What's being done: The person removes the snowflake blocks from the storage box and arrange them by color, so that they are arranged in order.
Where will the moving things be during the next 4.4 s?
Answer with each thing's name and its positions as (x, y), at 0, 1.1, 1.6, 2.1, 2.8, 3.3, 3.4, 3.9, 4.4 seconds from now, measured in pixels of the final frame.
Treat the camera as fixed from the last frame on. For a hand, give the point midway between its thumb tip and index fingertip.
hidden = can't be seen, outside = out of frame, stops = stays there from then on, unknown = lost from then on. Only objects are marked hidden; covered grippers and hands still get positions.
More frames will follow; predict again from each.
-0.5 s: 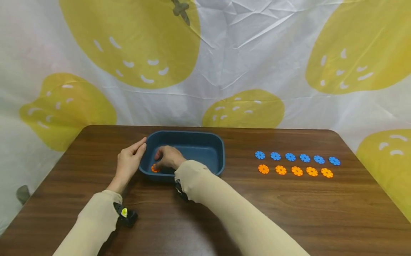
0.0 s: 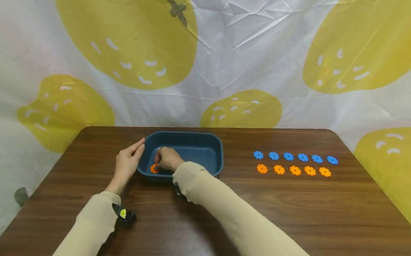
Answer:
orange snowflake block: (154, 169) (161, 164) (180, 150) (217, 140) (280, 142) (324, 155) (330, 158) (339, 167) (339, 170)
right hand: (161, 165) (168, 160) (186, 147) (222, 137) (283, 140) (323, 153) (327, 156) (336, 164) (336, 169)

